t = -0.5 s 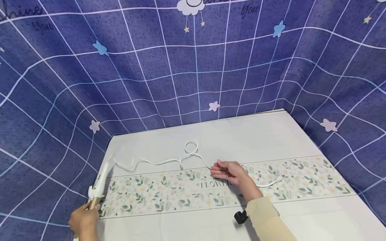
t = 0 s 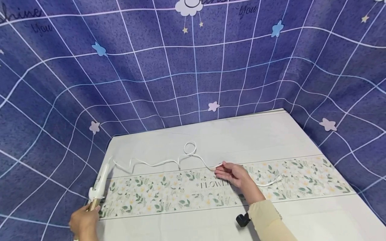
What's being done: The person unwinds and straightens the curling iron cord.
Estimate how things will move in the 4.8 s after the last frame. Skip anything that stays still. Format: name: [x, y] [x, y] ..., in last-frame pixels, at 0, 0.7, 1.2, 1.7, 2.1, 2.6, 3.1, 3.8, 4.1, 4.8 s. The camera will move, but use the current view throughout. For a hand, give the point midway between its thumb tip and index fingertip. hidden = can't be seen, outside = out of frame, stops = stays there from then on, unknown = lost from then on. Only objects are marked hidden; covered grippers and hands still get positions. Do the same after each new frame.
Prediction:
white curling iron power cord: [186, 157] [188, 157] [191, 155] [193, 154] [196, 155] [200, 154] [202, 154] [201, 154] [201, 154] [197, 155]
right hand: [217, 164] [227, 154] [241, 143] [254, 140] [264, 139] [271, 136] [276, 139] [275, 140] [276, 140] [277, 134]

